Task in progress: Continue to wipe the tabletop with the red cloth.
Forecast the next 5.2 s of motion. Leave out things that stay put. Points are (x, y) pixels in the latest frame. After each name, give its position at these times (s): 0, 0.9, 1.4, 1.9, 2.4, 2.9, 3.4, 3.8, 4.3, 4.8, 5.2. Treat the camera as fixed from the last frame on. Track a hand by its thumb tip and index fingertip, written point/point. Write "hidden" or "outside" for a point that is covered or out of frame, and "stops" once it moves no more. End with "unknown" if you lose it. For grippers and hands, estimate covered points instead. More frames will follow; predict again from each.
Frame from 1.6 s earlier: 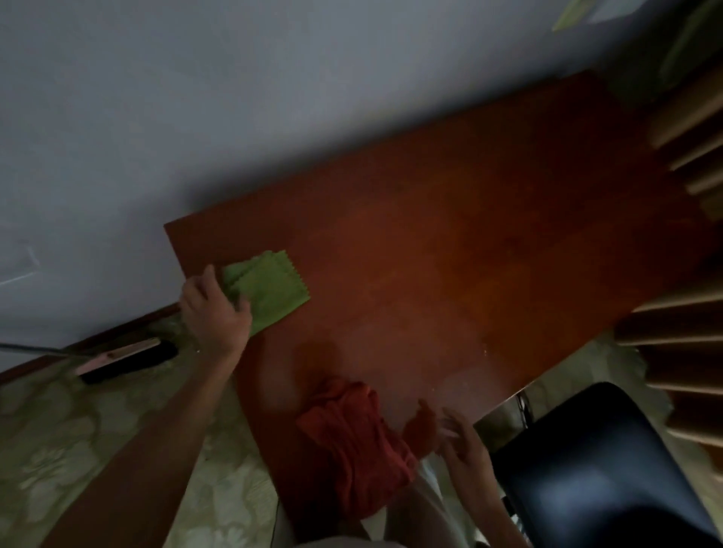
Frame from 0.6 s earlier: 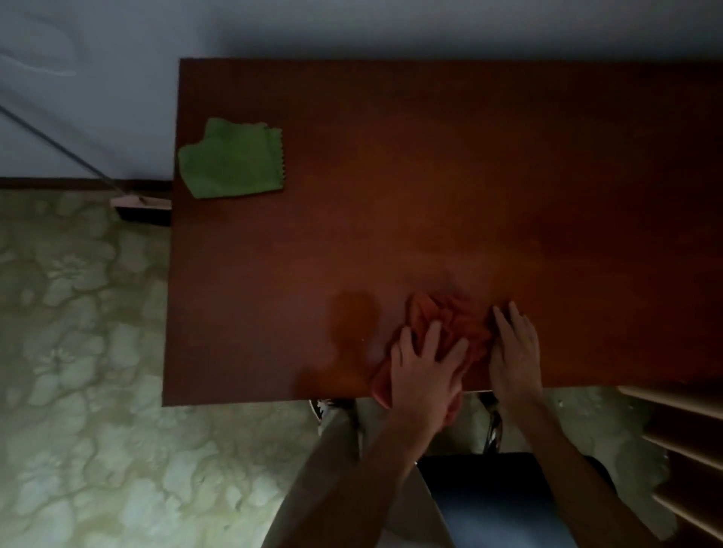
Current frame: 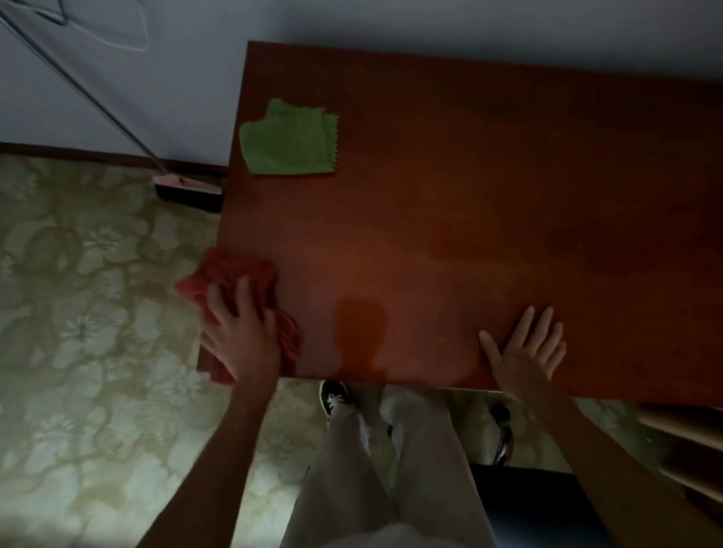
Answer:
red cloth: (237, 311) (235, 286) (514, 282) (390, 280) (621, 364) (409, 225) (617, 264) outside (632, 249) outside (644, 246)
left hand: (273, 313)/(247, 283) (269, 284)/(232, 263) (549, 314)/(541, 266) (417, 305)/(400, 265) (659, 410)/(656, 367) (439, 231)/(414, 196) (657, 292)/(637, 253) outside (666, 275)/(639, 241) outside (671, 268)/(651, 233)
right hand: (480, 329)/(530, 310) (505, 338)/(526, 310) (690, 354)/(699, 333) (674, 356)/(697, 337) (677, 358)/(694, 337) (681, 356)/(695, 335) outside outside outside outside outside

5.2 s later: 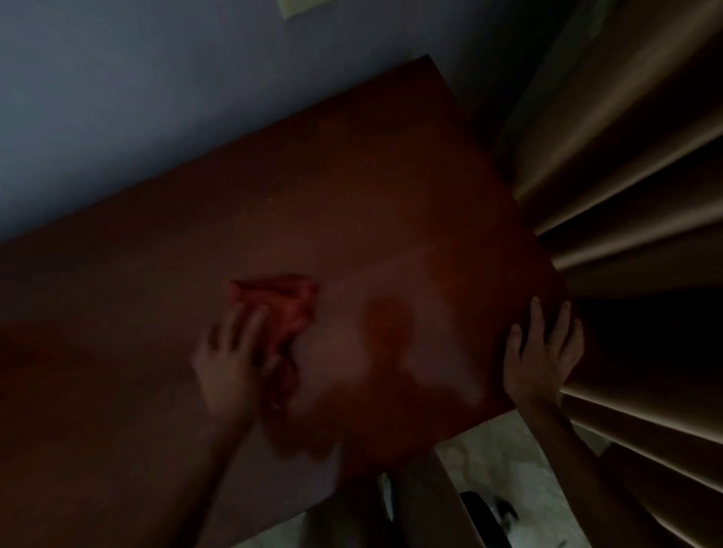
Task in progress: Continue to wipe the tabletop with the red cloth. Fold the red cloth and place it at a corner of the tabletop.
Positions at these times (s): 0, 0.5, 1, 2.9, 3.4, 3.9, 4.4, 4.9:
red cloth: (269, 330) (271, 203) (548, 374) hidden hidden hidden outside outside
left hand: (278, 355)/(265, 317) (299, 208)/(274, 172) (588, 417)/(579, 419) unknown
right hand: (519, 327)/(538, 303) (524, 327)/(539, 304) (663, 374)/(685, 358) unknown

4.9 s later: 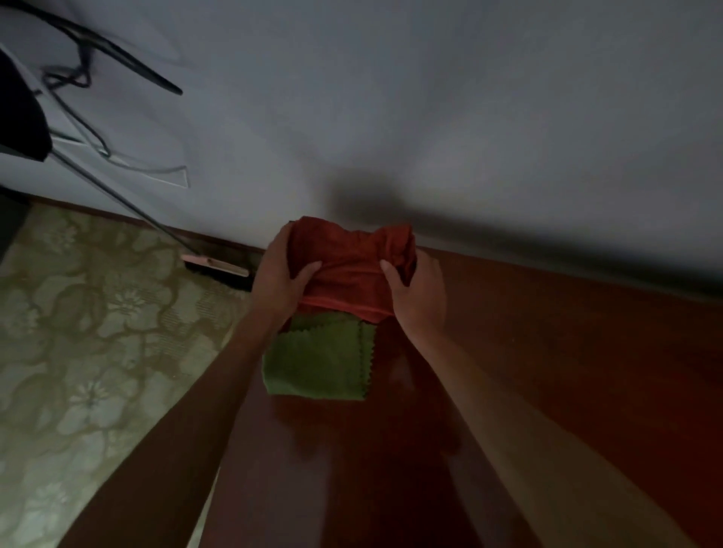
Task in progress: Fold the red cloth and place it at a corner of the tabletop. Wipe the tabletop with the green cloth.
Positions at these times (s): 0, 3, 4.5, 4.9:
red cloth: (350, 269) (329, 259) stops
green cloth: (320, 357) hidden (538, 318) (649, 346)

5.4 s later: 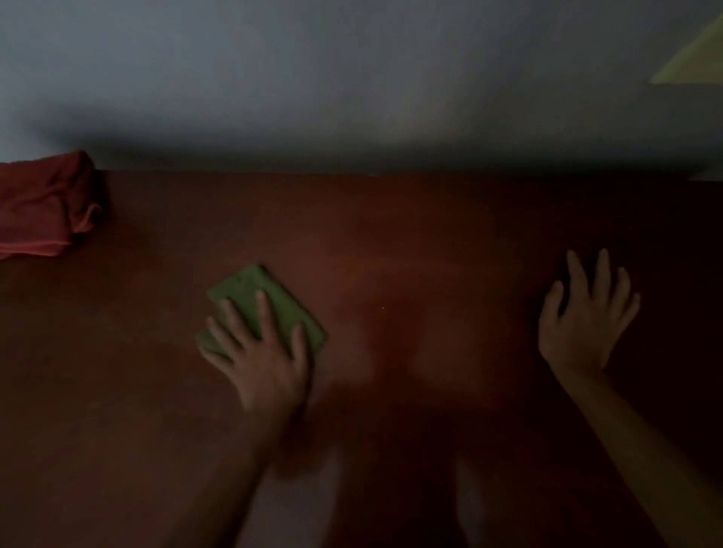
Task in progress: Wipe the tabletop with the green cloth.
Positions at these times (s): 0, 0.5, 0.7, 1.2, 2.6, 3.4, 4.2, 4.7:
green cloth: (261, 318) (370, 246) (210, 243) (485, 258) (398, 223) (615, 230) (519, 227) (683, 361)
left hand: (297, 329)/(265, 300) (397, 271)/(380, 231) (245, 244)/(211, 227) (514, 294)/(509, 248) (442, 233)/(403, 207) (661, 261)/(637, 221) (561, 251)/(532, 218) outside/(720, 352)
right hand: (560, 284)/(578, 256) (565, 288)/(577, 260) (562, 289)/(576, 259) (563, 291)/(574, 260) outside outside outside outside

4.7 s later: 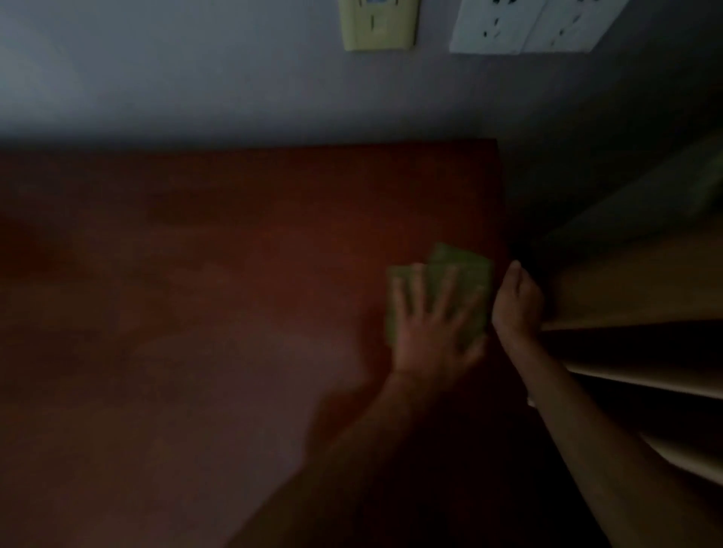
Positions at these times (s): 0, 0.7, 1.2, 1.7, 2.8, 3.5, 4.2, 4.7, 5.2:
green cloth: (439, 299) (96, 298) (150, 295) (12, 286) outside outside outside outside outside
left hand: (475, 337)/(469, 288) (149, 299)/(123, 277) (189, 316)/(180, 276) (67, 290)/(50, 260) (5, 309)/outside outside outside outside outside/(5, 373)
right hand: (522, 262)/(506, 269) (507, 317)/(521, 300) (251, 303)/(256, 267) (210, 299)/(217, 266) (211, 297)/(225, 264) outside outside outside outside

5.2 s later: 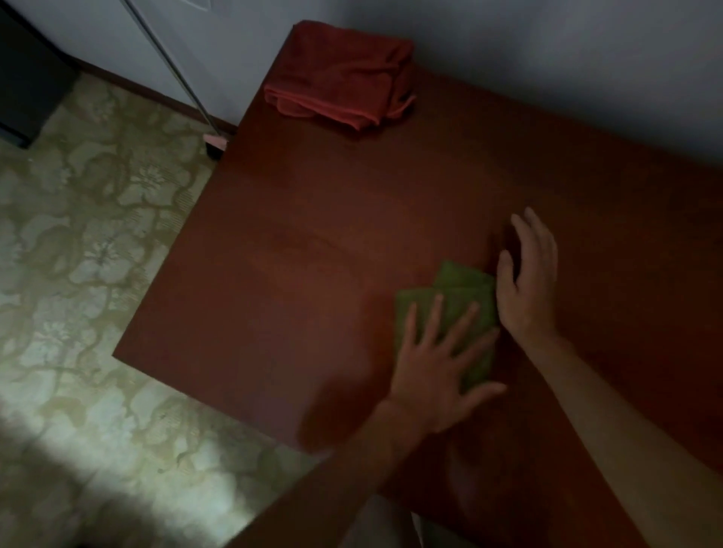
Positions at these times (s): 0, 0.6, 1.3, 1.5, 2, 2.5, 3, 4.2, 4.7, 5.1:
green cloth: (447, 323) (257, 255) (369, 256) (428, 282) (575, 329) (626, 360) (699, 385) outside outside outside
left hand: (493, 378)/(487, 327) (301, 263)/(277, 233) (408, 283)/(391, 244) (465, 315)/(452, 271) (599, 374)/(594, 326) (661, 402)/(641, 352) (716, 433)/outside outside outside outside
right hand: (510, 251)/(518, 217) (635, 355)/(659, 327) (647, 359)/(659, 329) (644, 358)/(656, 328) outside outside outside outside outside outside

